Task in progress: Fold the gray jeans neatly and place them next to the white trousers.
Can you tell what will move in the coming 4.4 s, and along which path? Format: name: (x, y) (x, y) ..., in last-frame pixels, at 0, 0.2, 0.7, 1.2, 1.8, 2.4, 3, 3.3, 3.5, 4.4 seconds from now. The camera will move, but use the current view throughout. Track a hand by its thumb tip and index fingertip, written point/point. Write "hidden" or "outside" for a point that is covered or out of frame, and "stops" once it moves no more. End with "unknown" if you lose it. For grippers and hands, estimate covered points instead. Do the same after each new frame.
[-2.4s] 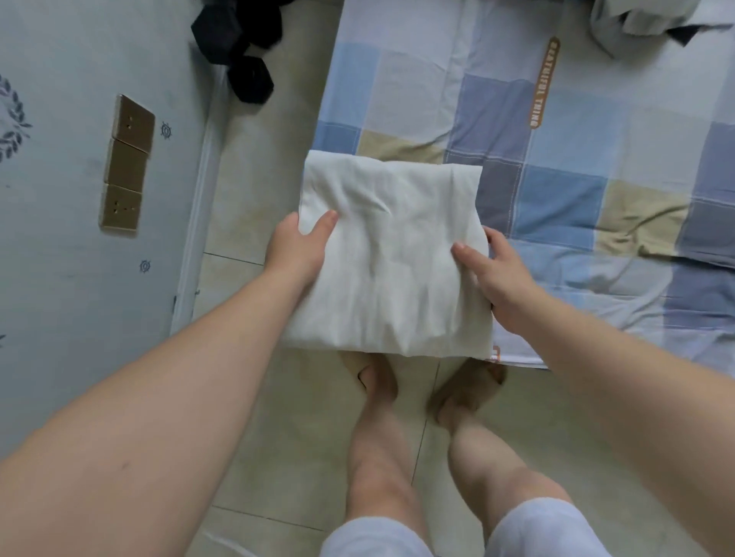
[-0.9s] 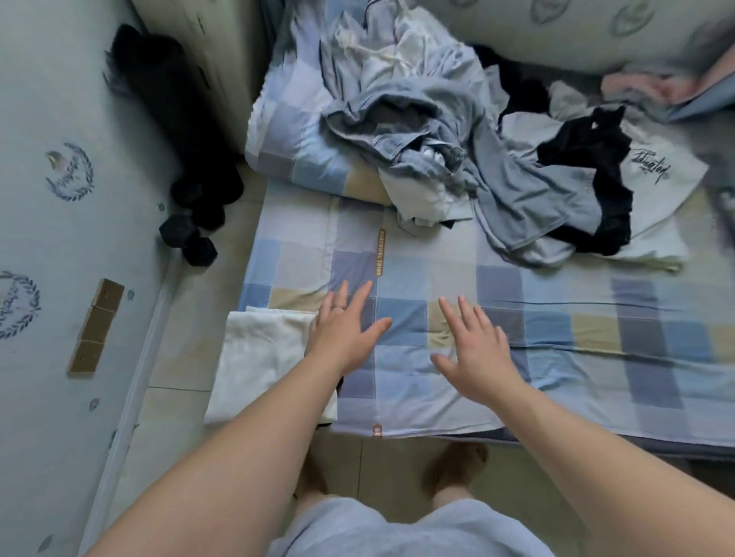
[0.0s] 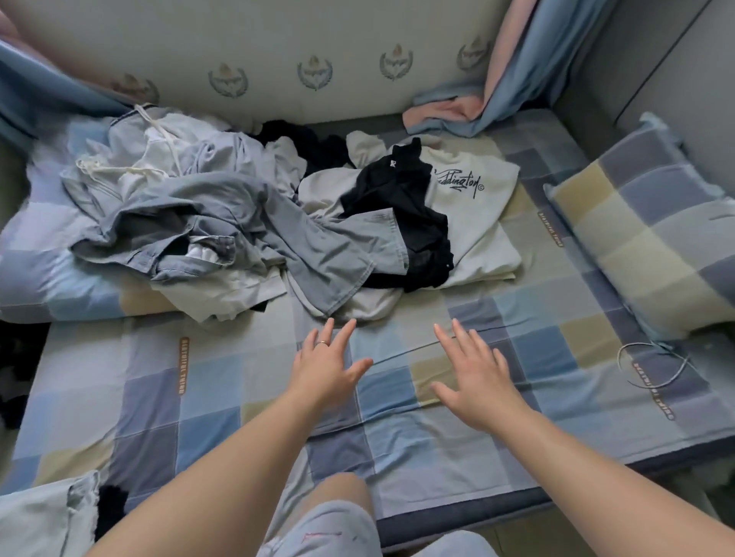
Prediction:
gray jeans: (235, 230) (235, 230) (235, 230) (294, 239) (253, 273) (239, 315) (226, 365) (371, 385) (502, 457) (468, 341)
left hand: (369, 354)/(353, 316) (367, 331)/(354, 299) (358, 296)/(350, 270) (355, 290)/(352, 272) (334, 356)/(339, 361) (117, 271)/(164, 310) outside (436, 349)/(403, 319) (574, 433)/(550, 429) (544, 188)/(545, 175)
right hand: (430, 377)/(437, 320) (420, 343)/(426, 299) (375, 283)/(376, 254) (360, 266)/(361, 269) (377, 336)/(375, 341) (146, 486)/(160, 362) (184, 407)/(153, 437) (614, 284)/(601, 311) outside (601, 284)/(592, 298)

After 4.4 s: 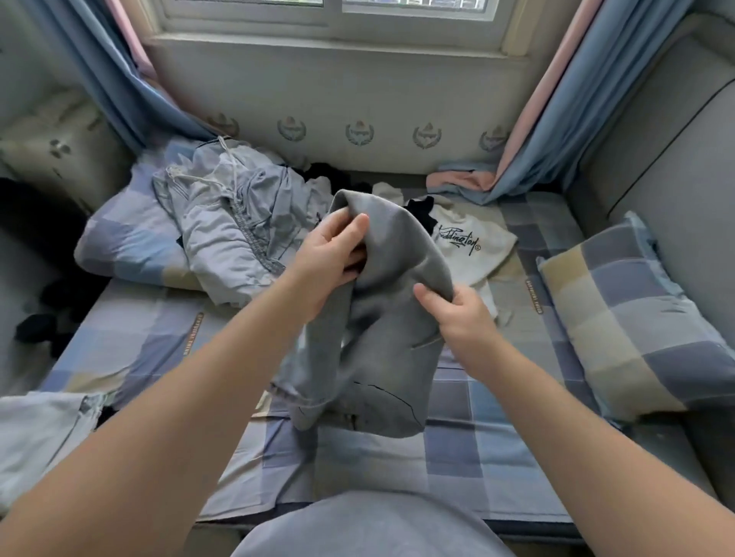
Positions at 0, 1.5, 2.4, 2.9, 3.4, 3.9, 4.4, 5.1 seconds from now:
gray jeans: (373, 333) (388, 386) (400, 377) (406, 362) (335, 396) (377, 379) (405, 359) (394, 354)
left hand: (370, 222)/(380, 218) (327, 225)/(300, 250) (387, 312)/(383, 329) (399, 316)/(386, 323) (340, 272)/(332, 279) (350, 252)/(365, 278) (371, 277)/(346, 296) (356, 312)/(358, 318)
right hand: (414, 287)/(405, 293) (464, 255)/(461, 277) (437, 250)/(417, 267) (450, 232)/(428, 248) (358, 352)/(372, 334) (394, 290)/(385, 309) (443, 252)/(434, 282) (459, 229)/(435, 238)

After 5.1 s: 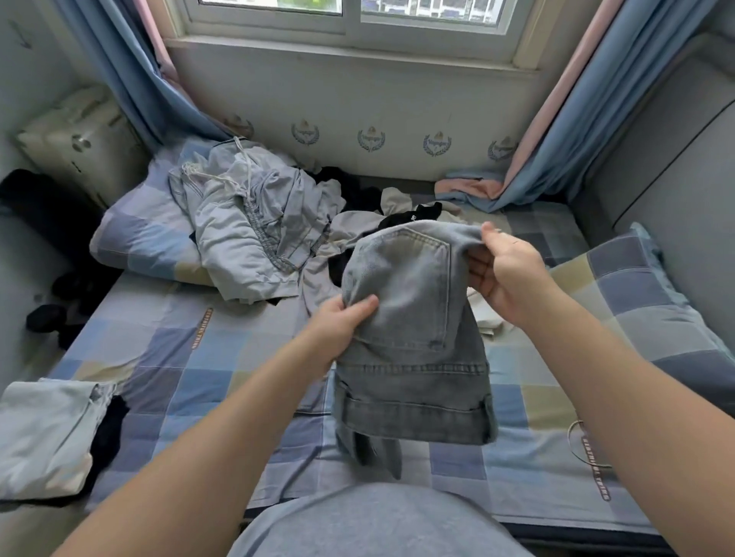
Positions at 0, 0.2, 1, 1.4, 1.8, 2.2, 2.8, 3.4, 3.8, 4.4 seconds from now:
gray jeans: (411, 345) (380, 356) (414, 355) (423, 348) (389, 343) (351, 333) (338, 356) (324, 156) outside outside
left hand: (379, 300)/(379, 308) (359, 240)/(365, 255) (369, 232)/(335, 240) (390, 238)/(388, 249) (308, 215)/(342, 225) (219, 213)/(227, 218) (191, 286)/(220, 273) outside outside outside
right hand: (481, 224)/(457, 231) (420, 292)/(434, 263) (421, 224)/(418, 234) (405, 247)/(422, 261) (459, 264)/(450, 267) (488, 244)/(473, 241) (480, 251)/(462, 243) outside outside outside

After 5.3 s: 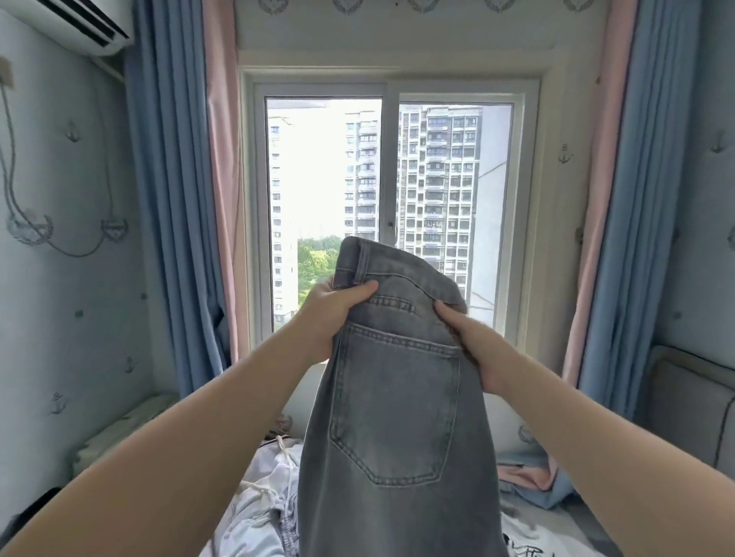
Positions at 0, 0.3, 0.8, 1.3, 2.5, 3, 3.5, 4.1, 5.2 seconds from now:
gray jeans: (400, 419) (323, 402) (307, 399) hidden outside outside outside outside outside
left hand: (381, 285)/(379, 286) (307, 256)/(308, 268) (250, 186)/(226, 177) unknown
right hand: (429, 303)/(412, 321) (388, 264)/(389, 267) (390, 156)/(387, 162) unknown

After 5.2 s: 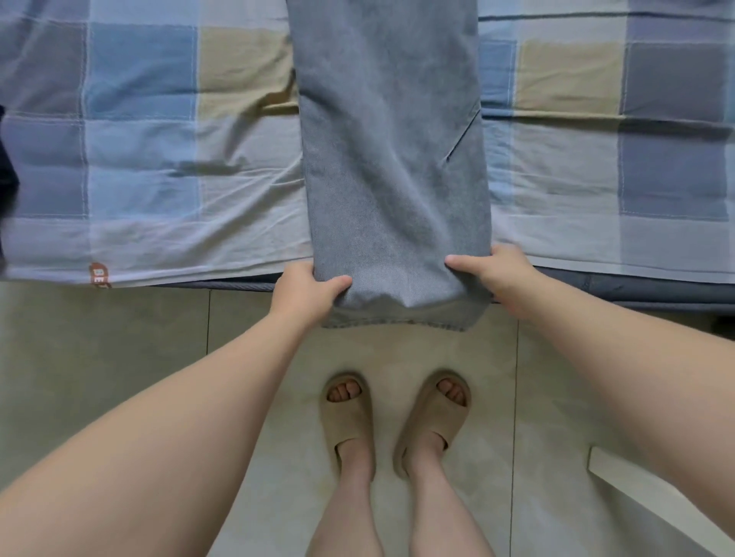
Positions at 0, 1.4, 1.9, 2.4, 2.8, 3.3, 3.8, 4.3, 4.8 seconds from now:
gray jeans: (393, 149) (407, 269) (395, 168) (395, 133) (392, 158) (385, 155) (388, 167) (376, 130) (388, 119)
left hand: (346, 278)/(334, 274) outside unknown
right hand: (443, 261)/(451, 253) outside unknown

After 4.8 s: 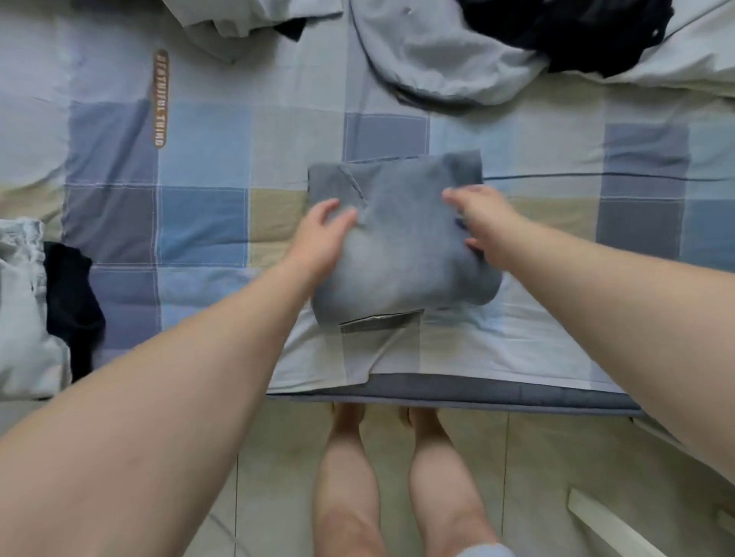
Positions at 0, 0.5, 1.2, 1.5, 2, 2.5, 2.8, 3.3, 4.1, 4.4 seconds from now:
gray jeans: (402, 241) (393, 234) (410, 270) (349, 364) outside outside outside outside stops
left hand: (353, 206)/(340, 202) (379, 244)/(356, 202) (354, 254)/(332, 269) (228, 316)/(235, 323) outside outside outside outside outside outside
right hand: (441, 190)/(450, 190) (398, 228)/(410, 190) (464, 250)/(464, 259) (465, 279)/(459, 279) outside/(13, 253) outside outside outside outside outside

